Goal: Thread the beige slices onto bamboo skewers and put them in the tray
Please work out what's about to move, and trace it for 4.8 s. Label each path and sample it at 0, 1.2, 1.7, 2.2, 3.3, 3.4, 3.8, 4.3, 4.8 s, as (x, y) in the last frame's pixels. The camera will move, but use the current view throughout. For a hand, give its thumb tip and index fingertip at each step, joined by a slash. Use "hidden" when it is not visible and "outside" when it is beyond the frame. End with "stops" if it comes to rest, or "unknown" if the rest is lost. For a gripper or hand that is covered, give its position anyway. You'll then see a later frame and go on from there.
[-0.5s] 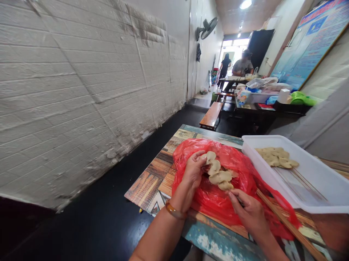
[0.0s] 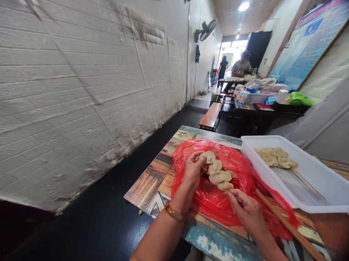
bamboo skewer loaded with beige slices: (218, 173) (218, 174) (218, 174) (219, 173) (221, 169) (222, 169) (219, 166) stops
left hand: (207, 157)/(204, 154) (209, 159)/(205, 157) (210, 159)/(206, 158) (212, 159)/(211, 161) (217, 162)/(220, 164) (219, 165)/(222, 164) (217, 162)/(217, 160) (220, 164)/(222, 161) (224, 167)/(223, 162)
right hand: (229, 194)/(226, 199) (228, 194)/(226, 202) (227, 192)/(225, 199) (231, 192)/(228, 198) (230, 189)/(226, 194) (230, 188)/(225, 193) (228, 188)/(223, 191) (227, 189)/(222, 190) (227, 189)/(223, 194)

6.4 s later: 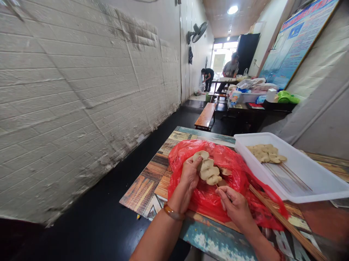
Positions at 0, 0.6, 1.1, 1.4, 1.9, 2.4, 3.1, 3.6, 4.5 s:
bamboo skewer loaded with beige slices: (209, 170) (208, 171) (207, 172) (212, 166) (219, 161) (232, 152) (266, 147) (267, 149) hidden
bundle of bamboo skewers: (284, 221) (284, 221) (284, 221) (284, 221) (284, 221) (284, 221) (284, 221) (284, 221) (281, 207)
left hand: (203, 157)/(204, 156) (200, 155)/(201, 156) (199, 156)/(199, 156) (197, 153)/(203, 155) (220, 168)/(221, 165) (221, 166)/(221, 163) (222, 164)/(221, 163) (220, 163)/(220, 161) (214, 162)/(215, 161)
right hand: (219, 191)/(217, 197) (219, 191)/(216, 196) (219, 192)/(216, 196) (223, 188)/(220, 191) (227, 183)/(221, 185) (248, 175)/(242, 177) (284, 158)/(281, 161) (269, 166)/(269, 172) (274, 204)/(266, 199)

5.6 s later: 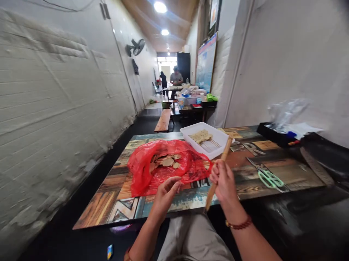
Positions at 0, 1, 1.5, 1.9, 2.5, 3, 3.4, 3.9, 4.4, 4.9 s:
bundle of bamboo skewers: (219, 174) (215, 178) (245, 135) (217, 172) (222, 172) stops
single bamboo skewer: hidden hidden hidden hidden (168, 197) (183, 158) (186, 155) (184, 159) (184, 160) (186, 163)
beige slice: hidden hidden hidden hidden hidden (169, 163) (172, 162) (170, 156) (175, 158) (176, 158)
left hand: (182, 183)/(183, 179) (191, 208)/(189, 216) (154, 212)/(152, 225) (159, 210)/(158, 218) (165, 191)/(163, 200) (166, 164)/(166, 164) (168, 163)/(169, 162) (167, 155)/(166, 158) (172, 157)/(172, 157) (179, 162)/(179, 159)
right hand: (223, 161)/(218, 166) (209, 176)/(209, 182) (235, 155)/(233, 152) (219, 176)/(215, 170) (178, 199)/(168, 196) (180, 157)/(179, 158) (184, 154)/(182, 156) (182, 156)/(181, 157) (179, 157)/(179, 159) (178, 156)/(180, 160)

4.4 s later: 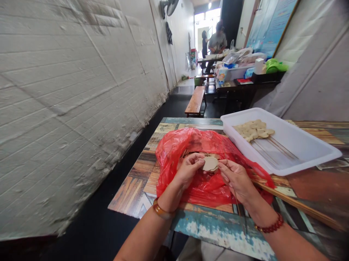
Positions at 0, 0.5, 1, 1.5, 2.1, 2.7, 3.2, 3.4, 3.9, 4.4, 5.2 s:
single bamboo skewer: (225, 170) (228, 178) (235, 177) (233, 189) (233, 188) (208, 169) (208, 169) (207, 167) (209, 167) (208, 168) (207, 170)
beige slice: (210, 164) (211, 164) (197, 155) (203, 159) (203, 159) (198, 155) (198, 155) (199, 155) (201, 157) (201, 158) (202, 162)
left hand: (206, 161)/(205, 159) (217, 173)/(215, 165) (192, 152)/(196, 153) (200, 158)/(201, 157) (205, 162)/(205, 158) (199, 157)/(199, 154) (200, 158)/(199, 155) (201, 159)/(201, 156) (203, 160)/(203, 158) (200, 158)/(200, 158) (200, 161)/(201, 160)
right hand: (217, 164)/(216, 165) (216, 164)/(217, 167) (223, 162)/(223, 163) (214, 165)/(211, 163) (220, 163)/(215, 156) (210, 177)/(202, 171) (211, 176)/(204, 166) (212, 175)/(205, 166) (212, 173)/(205, 166) (211, 174)/(204, 166) (211, 175)/(206, 171)

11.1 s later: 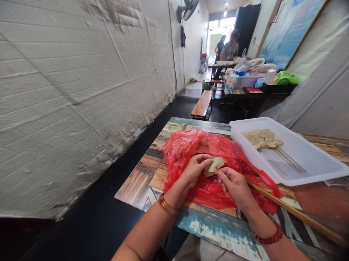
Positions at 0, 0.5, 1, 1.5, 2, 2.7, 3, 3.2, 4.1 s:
single bamboo skewer: (217, 172) (215, 171) (215, 173) (216, 172) (217, 172) (226, 168) (230, 167) (227, 169) (225, 171)
beige slice: (216, 164) (209, 156) (209, 158) (214, 161) (214, 161) (221, 159) (226, 157) (222, 158) (220, 161)
beige slice: (208, 173) (208, 173) (208, 173) (208, 173) (208, 173) (208, 173) (214, 168) (213, 168) (205, 156)
left hand: (213, 160)/(213, 160) (209, 158)/(209, 158) (208, 157)/(212, 158) (213, 161)/(216, 162) (212, 160)/(215, 161) (209, 156)/(210, 156) (212, 171)/(212, 171) (212, 173)/(211, 170) (205, 156)/(201, 156)
right hand: (218, 171)/(217, 177) (215, 174)/(212, 176) (215, 175)/(213, 180) (216, 173)/(216, 181) (216, 173)/(215, 180) (226, 169)/(223, 171) (231, 168)/(228, 170) (228, 169)/(225, 172) (226, 171)/(224, 175)

